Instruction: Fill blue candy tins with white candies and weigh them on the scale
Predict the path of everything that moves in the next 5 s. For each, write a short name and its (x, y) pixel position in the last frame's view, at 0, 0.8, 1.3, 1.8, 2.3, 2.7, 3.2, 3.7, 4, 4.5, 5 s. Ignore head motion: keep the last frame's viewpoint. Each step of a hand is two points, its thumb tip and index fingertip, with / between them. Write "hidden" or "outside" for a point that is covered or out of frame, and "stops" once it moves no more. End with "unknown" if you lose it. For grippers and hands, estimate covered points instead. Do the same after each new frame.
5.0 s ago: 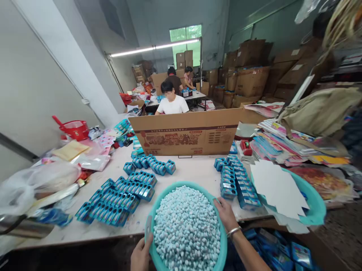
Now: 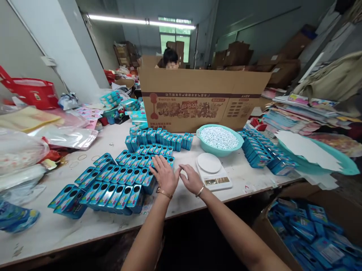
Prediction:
blue candy tin: hidden (176, 166) (216, 155) (209, 154) (210, 155) (210, 155) (210, 155) (209, 154) (209, 153) (213, 133) (214, 132)
blue candy tin: hidden hidden hidden hidden (196, 152) (178, 166) stops
left hand: (177, 168)/(160, 159) (176, 169)/(170, 158) (215, 158)/(217, 148) (211, 159)/(212, 147) (197, 154)/(199, 146) (180, 166)/(180, 157) (212, 157)/(203, 143) (214, 156)/(204, 143) (215, 152)/(209, 150) (215, 137)/(211, 136) (217, 137)/(213, 135)
right hand: (181, 175)/(177, 167) (228, 188)/(223, 186) (247, 169)/(243, 169) (238, 161)/(235, 161) (216, 136)/(217, 129) (225, 123)/(225, 126) (235, 125)/(233, 126) (229, 119)/(228, 124) (228, 126)/(226, 126) (239, 126)/(237, 128) (237, 127)/(235, 131)

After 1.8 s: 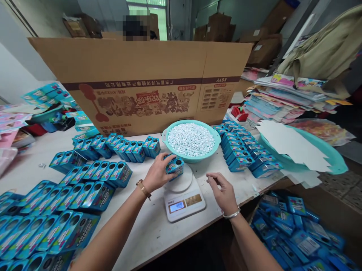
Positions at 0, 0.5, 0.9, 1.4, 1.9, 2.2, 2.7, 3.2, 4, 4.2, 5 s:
blue candy tin: (175, 168) (175, 169) (175, 169) (175, 169) (175, 168) (174, 166) (177, 139) (176, 138) (173, 167) (173, 167) (189, 175)
blue candy tin: hidden (156, 167) (130, 192) (129, 195) (129, 195) (129, 195) (129, 195) (129, 195) (129, 195) (129, 195) (138, 188)
handful of white candies: hidden hidden (203, 122) (207, 129) (206, 121) hidden hidden hidden hidden hidden hidden
left hand: (176, 175)/(177, 157) (154, 171)/(159, 158) (128, 196)/(129, 180) (173, 177)/(158, 158) (179, 170)/(166, 153) (179, 166)/(174, 162) (179, 144)/(175, 144) (180, 146)/(176, 143) (148, 174)/(130, 158) (132, 190)/(108, 173) (141, 186)/(134, 181)
right hand: (210, 178)/(206, 176) (185, 138)/(188, 128) (197, 120)/(198, 123) (210, 121)/(206, 123) (201, 114)/(200, 121) (199, 125)/(198, 124) (213, 125)/(210, 127) (209, 127)/(208, 130) (202, 135)/(203, 134) (195, 141)/(195, 138) (191, 181)/(190, 171)

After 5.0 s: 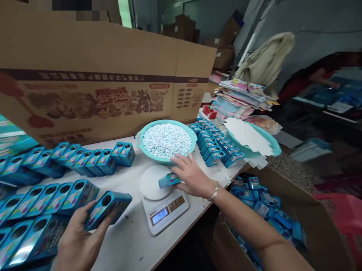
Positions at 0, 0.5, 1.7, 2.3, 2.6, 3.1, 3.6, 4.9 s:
blue candy tin: (170, 180) (214, 166) (216, 164) stops
blue candy tin: (108, 209) (160, 174) (157, 176) stops
handful of white candies: hidden hidden (177, 125) (170, 149) (168, 153) (171, 152) (165, 164) hidden
left hand: (112, 207)/(102, 201) (163, 179)/(158, 164) (88, 196)/(78, 187) (143, 186)/(134, 172) (160, 179)/(151, 164) (136, 195)/(122, 182) (118, 231)/(107, 221) (121, 237)/(113, 226)
right hand: (173, 185)/(171, 175) (217, 168)/(216, 161) (172, 121)/(173, 126) (169, 135)/(168, 143) (168, 138)/(167, 147) (168, 137)/(169, 146) (159, 163)/(163, 169) (159, 163)/(161, 169)

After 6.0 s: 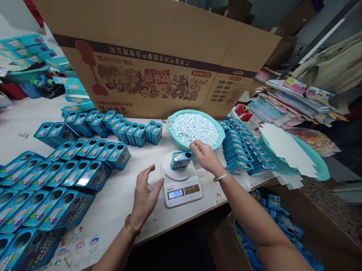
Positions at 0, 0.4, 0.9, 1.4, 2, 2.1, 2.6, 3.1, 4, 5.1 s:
blue candy tin: (181, 160) (181, 160) (181, 160) (182, 160) (206, 168) (223, 174) (242, 173) stops
blue candy tin: hidden hidden hidden hidden hidden hidden hidden (117, 158) (182, 161) (179, 155)
handful of white candies: hidden hidden hidden hidden (254, 229) (256, 228) (251, 211) (223, 204) (230, 213) (226, 185)
left hand: (161, 178)/(155, 167) (169, 170)/(164, 158) (172, 169)/(166, 156) (179, 166)/(172, 151) (207, 171)/(207, 163) (222, 178)/(222, 170) (238, 183)/(235, 161) (117, 157)/(96, 142) (183, 163)/(185, 150) (141, 193)/(128, 168)
right hand: (191, 145)/(191, 152) (191, 150)/(191, 154) (190, 151)/(192, 155) (200, 148)/(197, 151) (252, 215)/(244, 215) (255, 215)/(247, 215) (252, 201)/(247, 201) (220, 190)/(220, 195) (227, 197)/(224, 201) (222, 169)/(223, 174)

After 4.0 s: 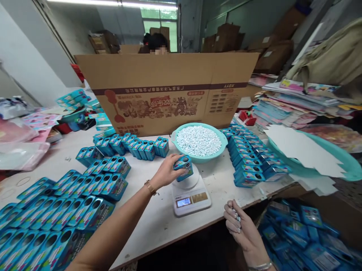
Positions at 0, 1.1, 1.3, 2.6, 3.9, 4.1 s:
blue candy tin: (183, 168) (180, 163) (180, 163) (185, 141) (182, 166) (182, 166)
handful of white candies: (237, 218) (228, 188) (215, 166) (231, 177) (227, 191) (228, 190)
left hand: (185, 170)/(186, 158) (150, 199)/(140, 177) (174, 185)/(161, 164) (188, 146)/(185, 142) (160, 173)/(157, 164) (163, 173)/(159, 164)
right hand: (232, 201)/(230, 207) (223, 173)/(225, 178) (213, 152)/(213, 158) (229, 164)/(230, 170) (226, 178)/(230, 184) (226, 177)/(230, 183)

